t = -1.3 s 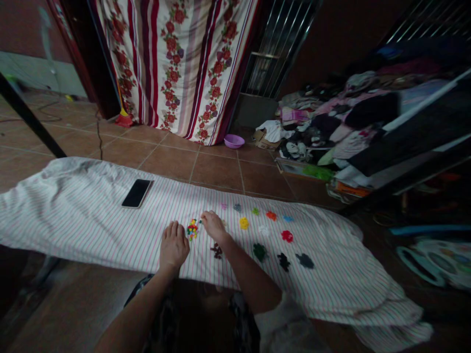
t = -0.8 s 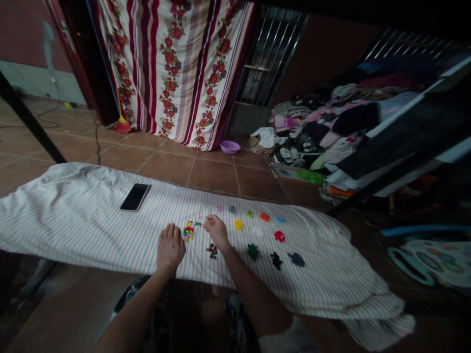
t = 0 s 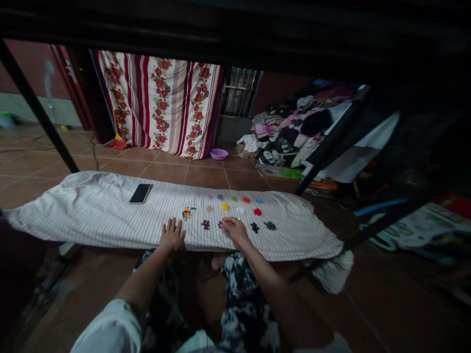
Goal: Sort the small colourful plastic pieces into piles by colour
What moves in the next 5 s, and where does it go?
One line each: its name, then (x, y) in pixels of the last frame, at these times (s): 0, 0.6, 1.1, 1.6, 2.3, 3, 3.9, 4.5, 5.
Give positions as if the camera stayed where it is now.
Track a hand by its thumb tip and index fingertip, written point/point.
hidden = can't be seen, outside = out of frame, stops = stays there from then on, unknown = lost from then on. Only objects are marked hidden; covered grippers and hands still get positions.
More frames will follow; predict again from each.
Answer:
small yellow plastic piece: (223, 225) (229, 232) (226, 233) (231, 234) (241, 221) (247, 198) (237, 202) (228, 205) (228, 205)
right hand: (220, 223)/(222, 222) (227, 228)/(229, 228) (226, 231)/(228, 230) (230, 230)/(231, 229) (241, 218)/(241, 218) (249, 197)/(250, 198) (238, 202)/(236, 200) (230, 204)/(226, 204) (230, 206)/(225, 204)

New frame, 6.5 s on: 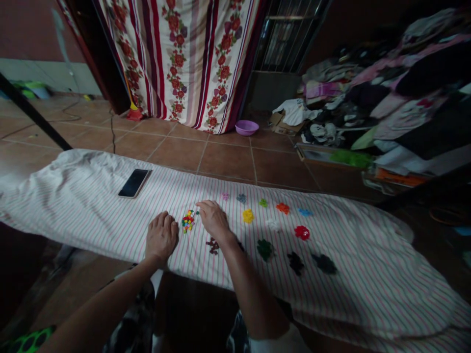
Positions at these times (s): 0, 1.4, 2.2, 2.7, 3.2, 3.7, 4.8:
small pink plastic piece: hidden (199, 206) (198, 204) (195, 203) (215, 194) (227, 195) hidden
right hand: (201, 209)/(195, 206) (202, 209)/(195, 207) (200, 207)/(197, 207) (199, 206)/(194, 204) (218, 196)/(212, 194) (230, 197)/(225, 192) (208, 204)/(203, 203)

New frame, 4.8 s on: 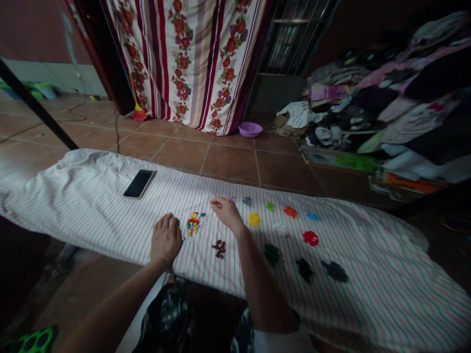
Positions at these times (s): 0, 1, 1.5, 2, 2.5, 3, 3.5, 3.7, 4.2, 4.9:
small pink plastic piece: hidden (196, 223) (199, 222) (208, 209) (229, 196) (233, 197) (231, 197) (231, 197) hidden hidden
right hand: (213, 206)/(209, 205) (199, 225)/(197, 225) (201, 224)/(198, 224) (211, 213)/(206, 212) (228, 197)/(225, 195) (235, 199)/(230, 194) (233, 199)/(229, 194) (233, 199)/(229, 193) (215, 206)/(211, 204) (200, 228)/(193, 230)

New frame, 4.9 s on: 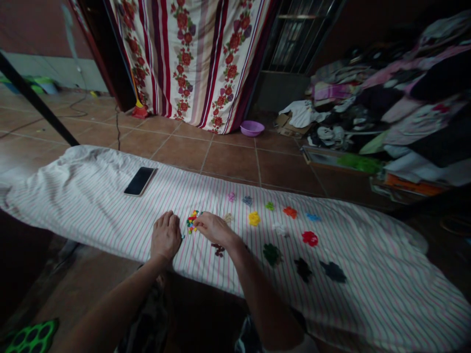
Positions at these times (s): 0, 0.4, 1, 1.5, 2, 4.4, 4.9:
small pink plastic piece: hidden hidden hidden (190, 228) (194, 225) hidden (226, 194)

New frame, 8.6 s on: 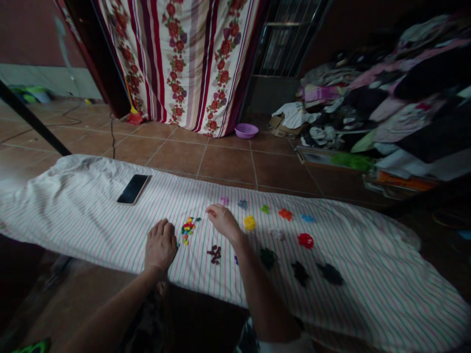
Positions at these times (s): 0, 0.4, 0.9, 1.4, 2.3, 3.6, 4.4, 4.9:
small white plastic piece: hidden hidden hidden (195, 222) (266, 213) (277, 225) (276, 221) hidden
right hand: (210, 214)/(204, 214) (197, 223)/(193, 221) (195, 223)/(193, 222) (195, 223)/(193, 222) (269, 216)/(262, 213) (283, 227)/(272, 224) (281, 223)/(272, 221) (221, 220)/(213, 220)

